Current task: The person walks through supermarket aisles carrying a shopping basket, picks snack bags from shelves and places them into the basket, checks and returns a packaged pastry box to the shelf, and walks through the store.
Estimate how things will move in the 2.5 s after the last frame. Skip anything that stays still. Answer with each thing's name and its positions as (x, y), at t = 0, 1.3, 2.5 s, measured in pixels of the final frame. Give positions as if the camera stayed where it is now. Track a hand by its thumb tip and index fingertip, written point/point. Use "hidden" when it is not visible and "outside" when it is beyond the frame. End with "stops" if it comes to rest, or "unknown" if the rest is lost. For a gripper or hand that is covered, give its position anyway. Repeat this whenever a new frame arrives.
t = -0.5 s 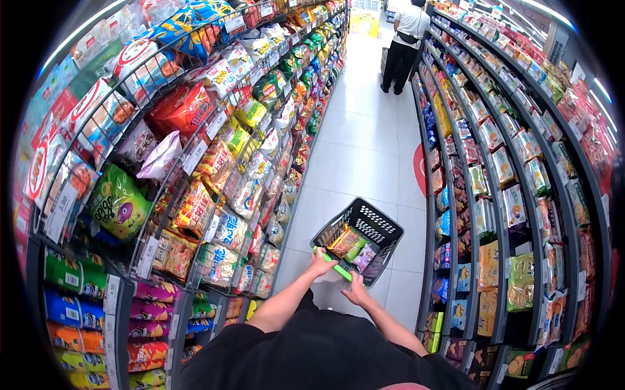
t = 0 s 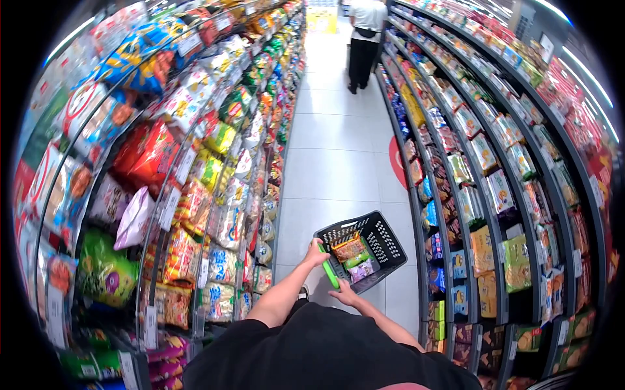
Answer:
black shopping basket with green handle: (360, 253) (378, 252) (374, 252)
left hand: (329, 256)/(320, 242) (351, 253)/(348, 229) (337, 252)/(332, 235)
right hand: (328, 295)/(337, 277) (334, 332)/(334, 330) (360, 338)/(352, 331)

